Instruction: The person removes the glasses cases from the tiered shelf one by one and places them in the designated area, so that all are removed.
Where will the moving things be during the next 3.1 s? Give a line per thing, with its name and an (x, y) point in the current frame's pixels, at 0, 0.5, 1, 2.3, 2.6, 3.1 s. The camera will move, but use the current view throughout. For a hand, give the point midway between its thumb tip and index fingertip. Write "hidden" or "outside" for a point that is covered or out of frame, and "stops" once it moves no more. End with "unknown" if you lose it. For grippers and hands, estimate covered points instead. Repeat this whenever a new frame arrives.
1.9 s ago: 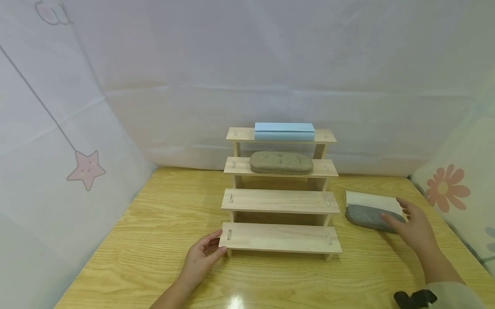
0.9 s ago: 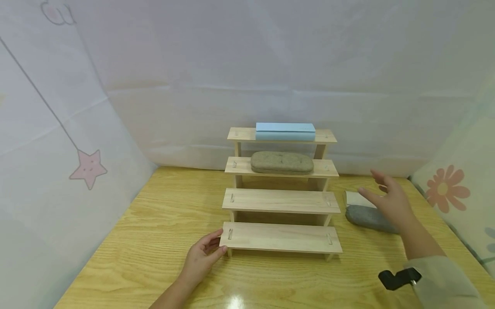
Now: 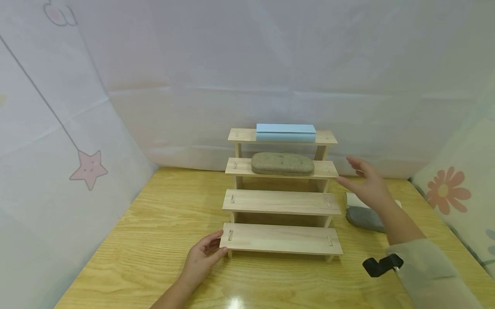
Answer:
right hand: (336, 167) (321, 163) (307, 162) (279, 163) stops

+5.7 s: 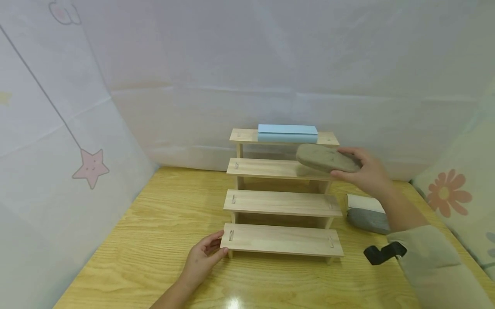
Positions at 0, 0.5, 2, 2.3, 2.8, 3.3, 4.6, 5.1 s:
olive-brown oval glasses case: (329, 160) (345, 159) (391, 181) (392, 188) (393, 200) (391, 211) (380, 238) (378, 242)
right hand: (328, 160) (345, 159) (390, 181) (390, 189) (392, 202) (390, 215) (379, 241) (376, 245)

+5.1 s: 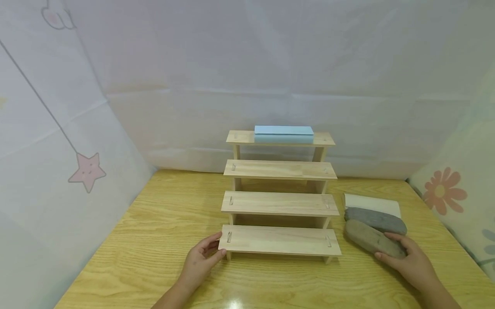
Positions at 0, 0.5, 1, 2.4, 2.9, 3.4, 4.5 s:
olive-brown oval glasses case: (375, 240) (375, 243) (377, 242) (381, 241) (381, 236) hidden (381, 222)
gray oval glasses case: (377, 220) (377, 220) (377, 220) (377, 220) (375, 215) hidden (372, 203)
white rectangular glasses case: (373, 204) (373, 204) (373, 204) (373, 204) (372, 201) hidden (367, 190)
right hand: (373, 244) (373, 246) (377, 244) (392, 240) (391, 235) unknown

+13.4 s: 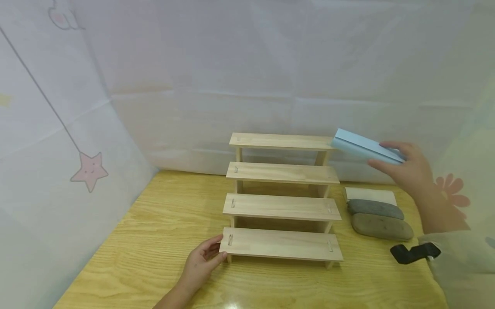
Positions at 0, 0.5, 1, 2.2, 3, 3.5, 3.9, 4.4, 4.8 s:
light blue rectangular glasses case: (369, 149) (388, 159) (399, 176) (399, 218) (394, 238) (391, 250) (389, 252) stops
right hand: (369, 152) (390, 161) (400, 178) (401, 221) (396, 244) (392, 253) (390, 255) stops

